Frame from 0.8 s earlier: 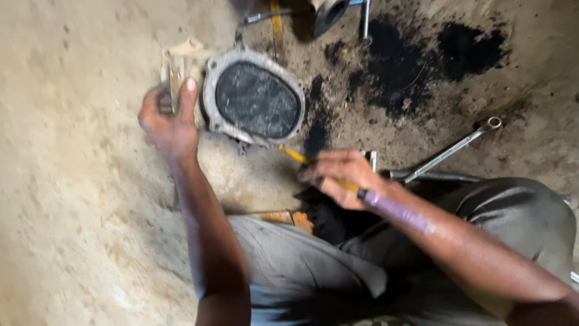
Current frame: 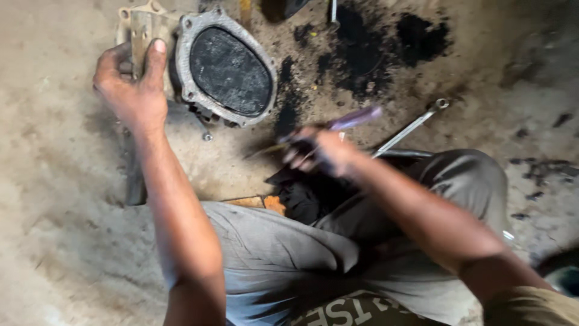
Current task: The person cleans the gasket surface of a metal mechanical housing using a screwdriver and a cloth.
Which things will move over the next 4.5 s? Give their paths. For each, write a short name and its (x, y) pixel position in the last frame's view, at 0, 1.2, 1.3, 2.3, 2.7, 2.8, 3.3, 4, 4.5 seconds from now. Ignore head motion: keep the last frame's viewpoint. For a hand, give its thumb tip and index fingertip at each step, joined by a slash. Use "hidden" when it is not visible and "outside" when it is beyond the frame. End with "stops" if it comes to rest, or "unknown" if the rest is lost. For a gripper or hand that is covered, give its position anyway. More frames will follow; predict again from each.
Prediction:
metal housing with oval sooty face: (208, 68) (225, 62) (226, 62) (196, 79) (190, 84) (191, 86) (170, 104) stops
yellow screwdriver with purple handle: (317, 133) (321, 149) stops
black cloth: (309, 195) (309, 195) (309, 195) (309, 195) (309, 195) (309, 195) (320, 164) (108, 167) (139, 253)
right hand: (300, 132)/(290, 141) (560, 250)/(557, 241) (545, 245)/(544, 235) outside (409, 148)/(412, 135) (329, 173)/(353, 162) (341, 160)/(341, 150) (454, 137)/(442, 125) (339, 190)/(339, 176)

